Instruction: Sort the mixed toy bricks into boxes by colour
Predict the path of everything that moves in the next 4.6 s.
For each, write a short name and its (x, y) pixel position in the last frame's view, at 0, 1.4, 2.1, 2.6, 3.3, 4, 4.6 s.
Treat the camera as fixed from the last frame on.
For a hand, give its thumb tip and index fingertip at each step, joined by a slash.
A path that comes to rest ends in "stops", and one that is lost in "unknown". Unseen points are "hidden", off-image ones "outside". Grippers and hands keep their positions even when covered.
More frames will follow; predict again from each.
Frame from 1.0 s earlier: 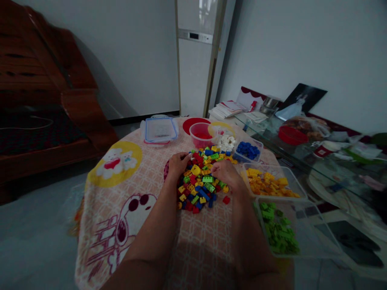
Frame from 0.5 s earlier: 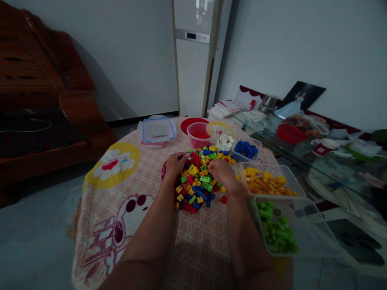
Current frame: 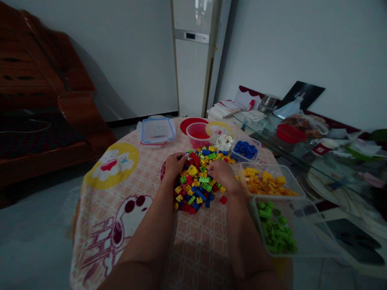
right hand: (210, 173)/(208, 173) (215, 167)/(213, 167) (225, 150)/(226, 146) (225, 152)/(223, 147) (221, 151)/(220, 144) (216, 157)/(213, 156) (207, 174)/(207, 176)

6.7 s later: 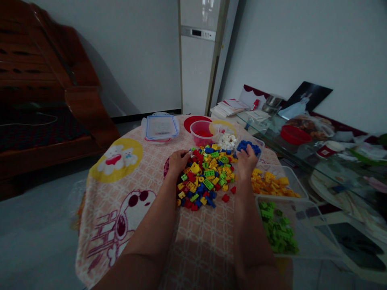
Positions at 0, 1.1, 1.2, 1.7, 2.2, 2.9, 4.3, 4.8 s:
right hand: (237, 151)/(244, 144) (208, 182)/(202, 180) (210, 180)/(205, 179) (201, 184)/(200, 177) (222, 155)/(220, 156) (219, 169)/(219, 171) (239, 152)/(238, 148) (205, 164)/(203, 170)

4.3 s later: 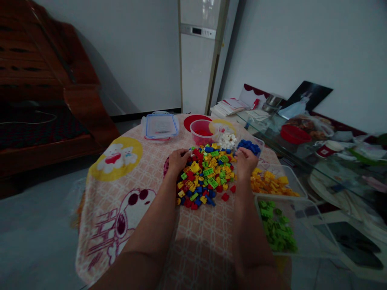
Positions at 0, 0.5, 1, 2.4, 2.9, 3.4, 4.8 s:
right hand: (239, 151)/(238, 148) (205, 163)/(203, 169) (204, 174)/(203, 175) (205, 174)/(204, 175) (205, 173)/(203, 174) (206, 175)/(204, 176) (250, 178)/(246, 172)

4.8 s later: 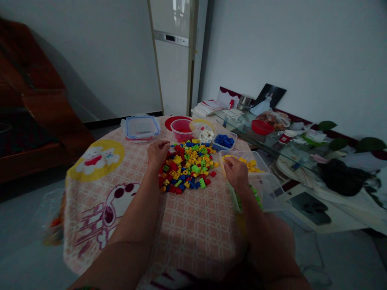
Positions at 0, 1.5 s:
left hand: (168, 146)/(169, 144) (159, 163)/(157, 159)
right hand: (223, 162)/(220, 158) (223, 173)/(219, 175)

